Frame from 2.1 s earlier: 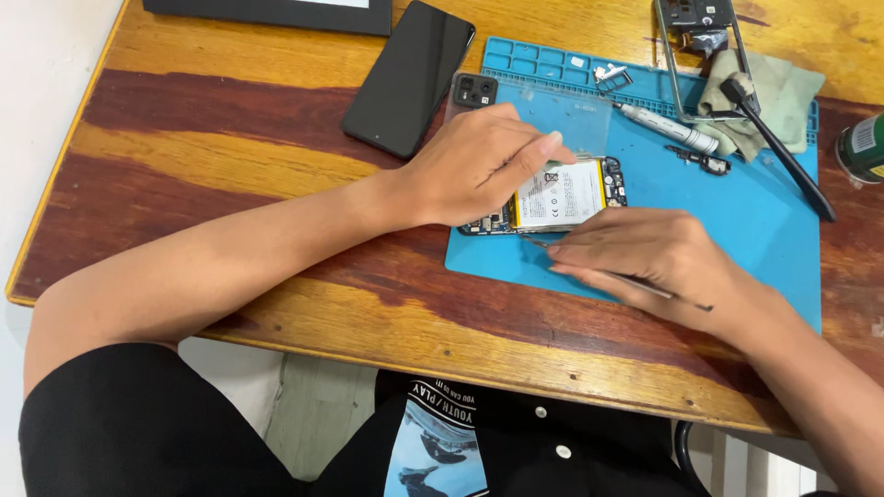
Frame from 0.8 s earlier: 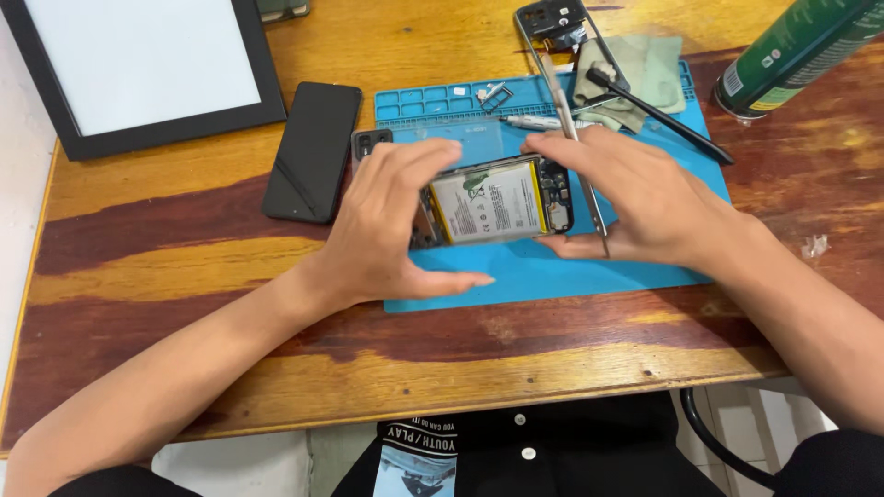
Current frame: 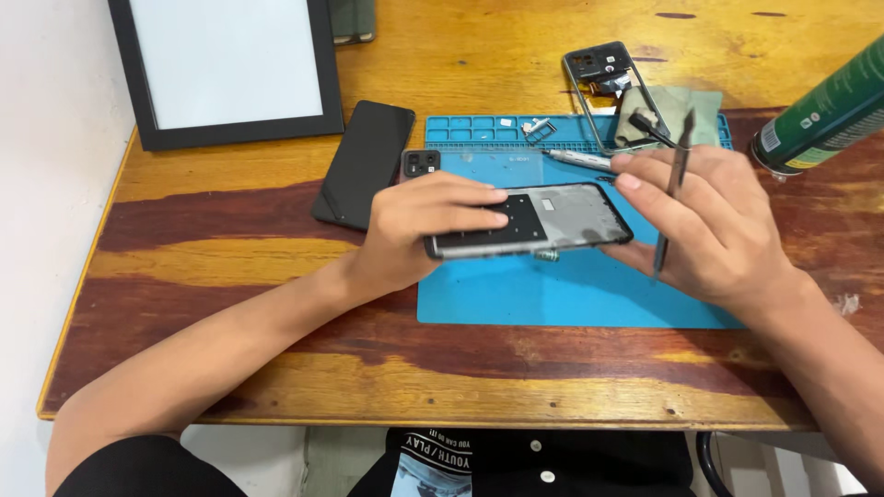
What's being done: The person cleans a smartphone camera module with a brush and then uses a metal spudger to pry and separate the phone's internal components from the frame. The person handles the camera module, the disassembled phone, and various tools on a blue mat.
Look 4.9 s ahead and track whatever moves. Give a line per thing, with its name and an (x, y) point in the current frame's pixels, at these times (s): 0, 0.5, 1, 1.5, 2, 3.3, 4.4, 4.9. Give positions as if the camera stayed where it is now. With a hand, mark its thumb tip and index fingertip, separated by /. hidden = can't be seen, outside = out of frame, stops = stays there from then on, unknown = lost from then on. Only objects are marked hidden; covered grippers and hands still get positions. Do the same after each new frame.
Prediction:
disassembled phone with exposed battery: (529, 222) (530, 221) (530, 230) (518, 235) (514, 233) (517, 245) (536, 255) (521, 249)
metal spudger: (674, 191) (659, 197) (635, 198) (629, 248) (626, 255) (622, 282) (623, 307) (634, 302)
left hand: (491, 242)/(500, 215) (491, 235)/(490, 218) (500, 235)/(506, 210) (501, 229)/(501, 218) (499, 229)/(503, 215) (512, 246)/(521, 218) (525, 270)/(536, 240) (520, 259)/(524, 224)
right hand: (589, 228)/(617, 178) (588, 237)/(608, 178) (590, 217)/(593, 173) (596, 237)/(582, 205) (586, 256)/(571, 229) (577, 275)/(559, 239) (576, 300)/(558, 266) (581, 282)/(570, 261)

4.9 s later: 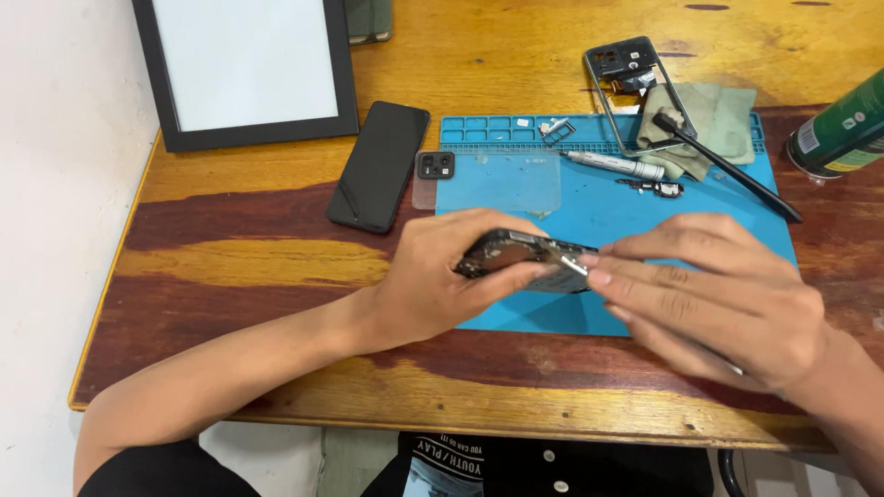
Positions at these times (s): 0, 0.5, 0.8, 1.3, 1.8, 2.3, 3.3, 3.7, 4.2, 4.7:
disassembled phone with exposed battery: (539, 260) (527, 252) (529, 239) (518, 233) (550, 220) (558, 302) (493, 221) (496, 232) (507, 249) (504, 231)
metal spudger: (656, 318) (658, 308) (680, 290) (710, 270) (718, 229) (705, 240) (618, 293) (612, 298) (635, 315) (636, 310)
left hand: (537, 269)/(542, 234) (532, 249)/(526, 225) (521, 227)/(507, 209) (503, 213)/(485, 207) (513, 226)/(478, 211) (539, 316)/(556, 274) (503, 211)/(503, 195) (512, 224)/(513, 203) (526, 249)/(528, 227) (521, 235)/(526, 215)
right hand: (600, 295)/(589, 274) (612, 283)/(605, 259) (638, 279)/(617, 250) (656, 256)/(632, 237) (643, 199)/(641, 206) (619, 218)/(600, 227) (584, 273)/(565, 232) (578, 277)/(559, 227) (591, 274)/(576, 232) (593, 276)/(580, 238)

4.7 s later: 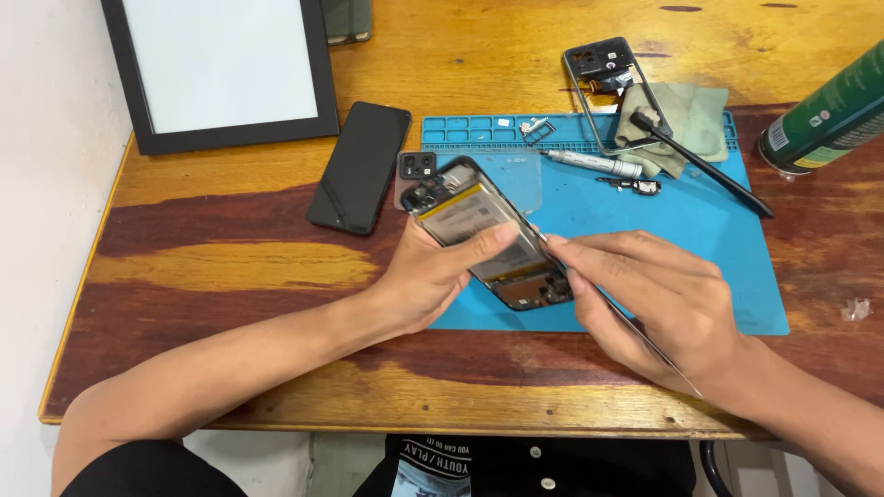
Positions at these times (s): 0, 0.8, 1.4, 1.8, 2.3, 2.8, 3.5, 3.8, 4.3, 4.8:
disassembled phone with exposed battery: (488, 235) (452, 196) (482, 239) (499, 287) (474, 276) (472, 273) (471, 270) (477, 278) (486, 279) (484, 257)
metal spudger: (615, 309) (617, 295) (622, 321) (632, 320) (683, 313) (649, 315) (649, 316) (630, 321) (657, 299) (652, 341)
left hand: (504, 238)/(509, 218) (461, 187)/(465, 178) (499, 243)/(500, 222) (535, 301)/(544, 264) (513, 267)/(516, 234) (507, 253)/(523, 235) (506, 252)/(522, 232) (514, 263)/(531, 239) (526, 291)/(546, 254) (513, 268)/(534, 225)
right hand: (573, 277)/(560, 240) (579, 266)/(562, 229) (576, 277)/(556, 240) (589, 280)/(571, 237) (636, 260)/(617, 220) (605, 272)/(584, 234) (606, 273)/(588, 237) (597, 278)/(583, 241) (608, 275)/(603, 227) (592, 296)/(586, 266)

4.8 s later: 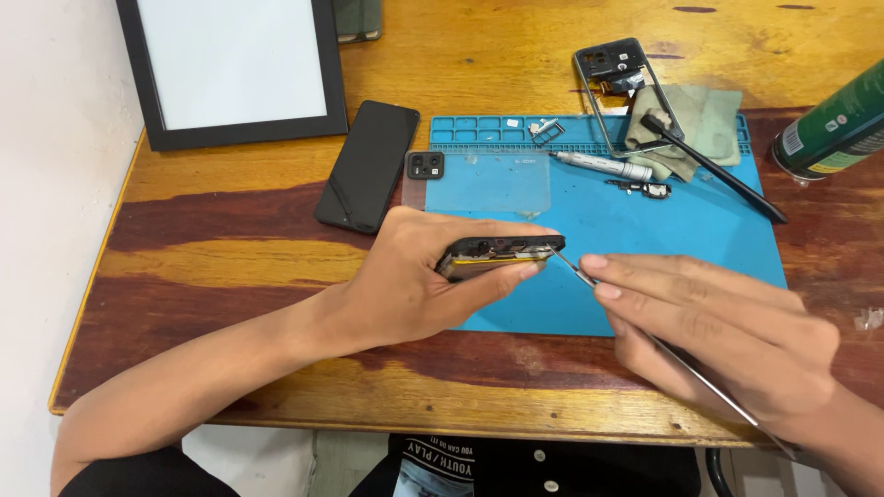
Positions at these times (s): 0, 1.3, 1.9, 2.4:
disassembled phone with exposed battery: (497, 260) (509, 265) (476, 232) (481, 255)
metal spudger: (667, 349) (662, 347) (686, 261) (642, 247)
left hand: (526, 271)/(548, 228) (526, 281)/(554, 234) (454, 212)/(526, 181) (467, 193)/(537, 209)
right hand: (607, 301)/(601, 271) (603, 305)/(592, 273) (621, 242)/(610, 204) (587, 254)/(592, 203)

